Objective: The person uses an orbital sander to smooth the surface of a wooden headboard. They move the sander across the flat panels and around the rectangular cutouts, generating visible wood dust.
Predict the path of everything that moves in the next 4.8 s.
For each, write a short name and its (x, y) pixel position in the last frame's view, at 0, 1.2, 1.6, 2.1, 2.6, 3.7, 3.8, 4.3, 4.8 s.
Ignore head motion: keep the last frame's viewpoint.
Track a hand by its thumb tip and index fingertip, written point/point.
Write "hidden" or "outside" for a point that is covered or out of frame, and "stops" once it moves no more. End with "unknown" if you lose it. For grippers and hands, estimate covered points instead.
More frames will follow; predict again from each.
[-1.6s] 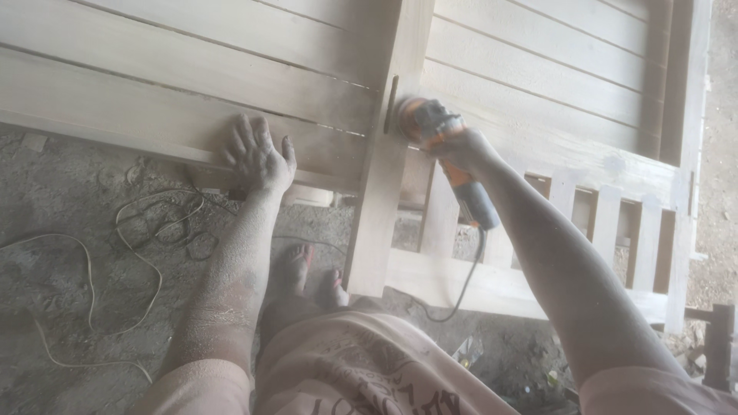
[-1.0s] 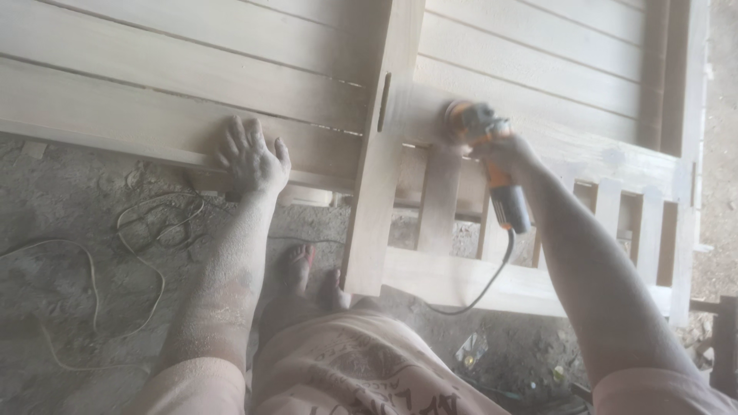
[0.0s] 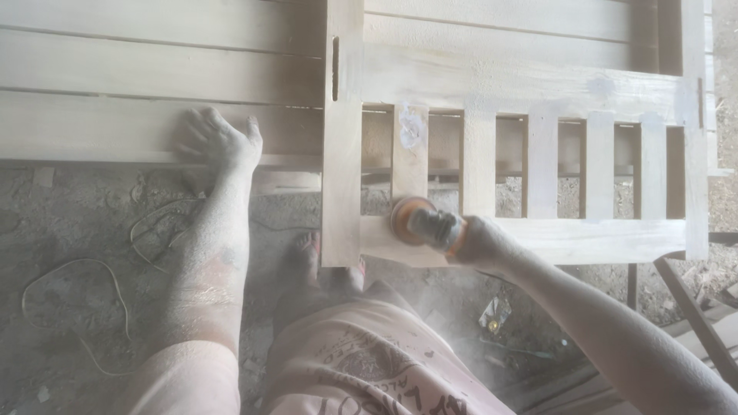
orange and grey corded sander: (450, 233) (444, 169) (456, 192) (477, 114) (485, 121) (482, 160) (481, 134) (483, 132) (465, 182)
right hand: (450, 259)/(450, 243) (443, 197)/(446, 176) (454, 221)/(457, 209) (462, 130)/(479, 111) (465, 142)/(480, 128) (473, 180)/(484, 162) (471, 158)/(486, 140) (465, 143)/(481, 127) (461, 205)/(468, 188)

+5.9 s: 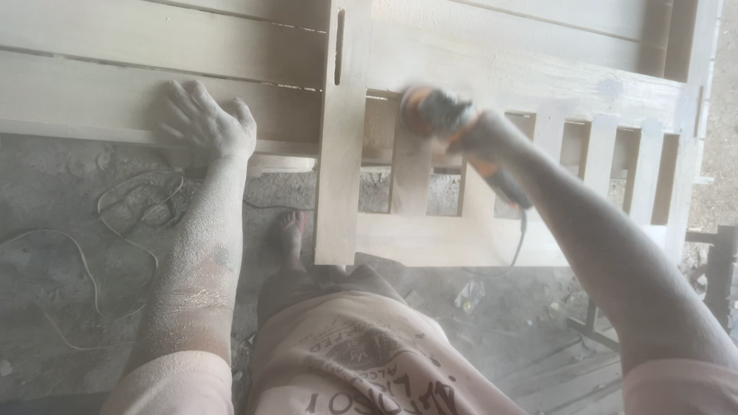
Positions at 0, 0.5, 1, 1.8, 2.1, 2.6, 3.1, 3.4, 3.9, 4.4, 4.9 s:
orange and grey corded sander: (467, 136) (460, 177) (478, 99) (467, 132) (447, 201) (467, 151) (449, 194) (513, 291) (495, 337) (546, 309) (508, 297)
left hand: (236, 109)/(185, 86) (235, 109)/(186, 86) (240, 115)/(190, 89) (241, 110)/(192, 87) (240, 107)/(191, 84) (247, 110)/(195, 85) (241, 109)/(190, 86) (282, 161)/(262, 126) (325, 200)/(305, 166) (334, 178)/(319, 145) (306, 191)/(292, 163)
right hand: (451, 160)/(468, 142) (452, 216)/(457, 191) (452, 120)/(463, 106) (451, 146)/(471, 124) (443, 224)/(449, 201) (451, 169)/(472, 162) (443, 219)/(448, 208) (509, 299)/(512, 294) (513, 388)/(520, 370) (518, 311)/(527, 315) (497, 317)/(504, 310)

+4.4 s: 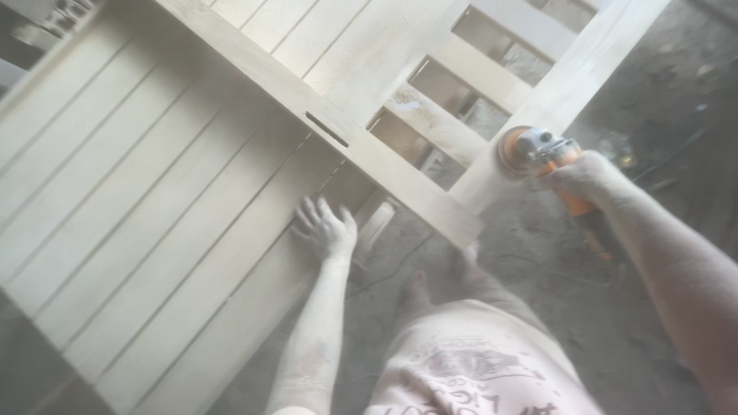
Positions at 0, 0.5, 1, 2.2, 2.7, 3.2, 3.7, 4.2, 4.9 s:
orange and grey corded sander: (560, 171) (527, 185) (474, 149) (467, 152) (400, 52) (394, 52) (414, 94) (440, 108) (345, 103)
left hand: (344, 210)/(320, 199) (337, 231)/(317, 221) (341, 214)/(307, 218) (321, 198)/(289, 207) (310, 200)/(280, 210) (312, 201)/(282, 211) (307, 200)/(279, 209) (307, 203)/(278, 213) (310, 205)/(282, 214)
right hand: (538, 189)/(552, 185) (528, 206)/(535, 196) (486, 164)/(482, 148) (478, 165)/(460, 158) (404, 78)/(399, 53) (412, 73)/(397, 65) (430, 112)/(419, 96) (450, 126)/(440, 109) (353, 123)/(348, 100)

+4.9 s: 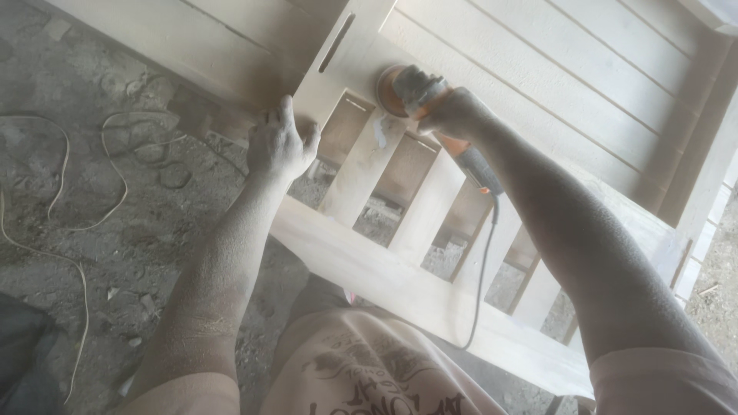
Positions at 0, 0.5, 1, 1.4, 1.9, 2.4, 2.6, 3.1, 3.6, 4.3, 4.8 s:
orange and grey corded sander: (441, 118) (518, 180) (557, 215) (514, 284) (554, 242) (565, 209) (546, 251) (526, 306) (580, 209) (525, 297) (577, 203)
left hand: (313, 126)/(285, 96) (316, 128)/(286, 102) (322, 128)/(292, 98) (319, 123)/(290, 94) (321, 130)/(292, 101) (321, 133)/(292, 107) (322, 132)/(293, 104) (322, 127)/(294, 98) (328, 131)/(301, 104) (326, 123)/(298, 97) (330, 128)/(302, 102)
right hand: (425, 135)/(443, 120) (502, 193)/(518, 179) (538, 229)/(551, 215) (504, 298)/(502, 284) (540, 258)/(554, 247) (546, 219)/(561, 207) (531, 264)/(540, 250) (515, 317)/(520, 297) (559, 214)/(571, 206) (514, 319)/(517, 294) (551, 214)/(565, 208)

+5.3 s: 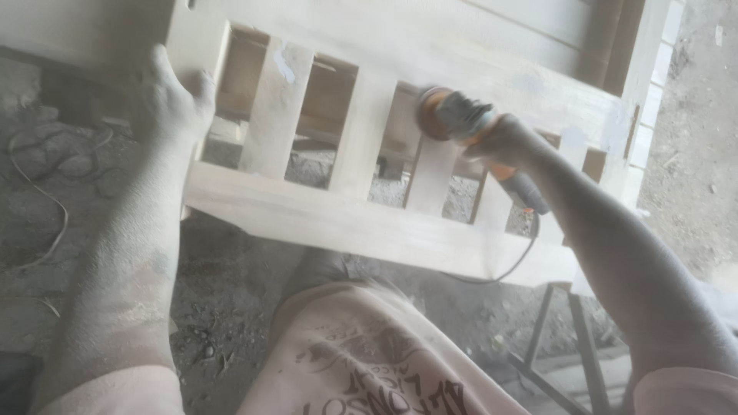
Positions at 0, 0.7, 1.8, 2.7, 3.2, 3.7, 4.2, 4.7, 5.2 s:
orange and grey corded sander: (487, 141) (481, 169) (463, 206) (521, 185) (521, 261) (548, 188) (533, 168) (546, 155) (553, 168)
left hand: (201, 76)/(155, 47) (199, 80)/(155, 48) (191, 69)/(145, 39) (189, 80)/(139, 50) (194, 77)/(149, 49) (197, 89)/(148, 55) (201, 93)/(151, 57) stops
right hand: (466, 155)/(483, 133) (465, 186)/(484, 168) (453, 224)/(462, 213) (503, 198)/(514, 185) (505, 281)/(509, 262) (530, 193)/(540, 183) (519, 166)/(532, 153) (526, 164)/(536, 157) (533, 168)/(540, 161)

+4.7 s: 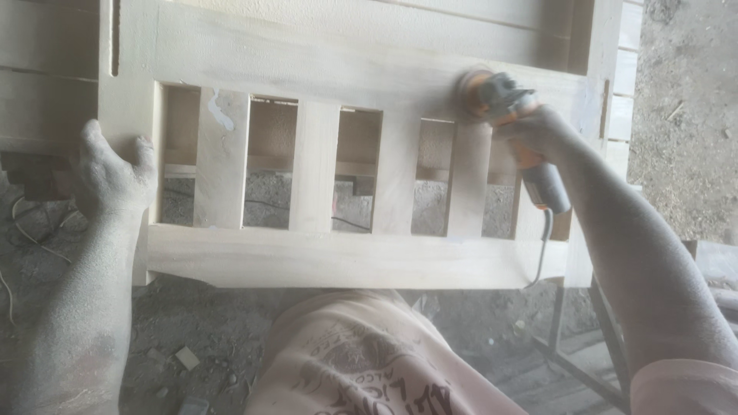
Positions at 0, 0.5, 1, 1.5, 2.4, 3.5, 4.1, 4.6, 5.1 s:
orange and grey corded sander: (519, 131) (530, 143) (522, 165) (503, 250) (529, 281) (546, 120) (518, 182) (565, 150) (559, 190)
left hand: (146, 145)/(93, 124) (149, 146)/(99, 127) (145, 149)/(101, 126) (142, 143)/(101, 125) (140, 152)/(104, 132) (305, 186)/(273, 164) (326, 212)/(304, 198) (329, 188)/(307, 187) (327, 184)/(303, 181)
right hand: (497, 146)/(511, 134) (507, 148)/(517, 137) (503, 184)/(513, 170) (492, 274)/(495, 251) (515, 296)/(525, 287) (531, 136)/(538, 125) (526, 184)/(528, 161) (548, 177)/(550, 149) (543, 203)/(550, 169)

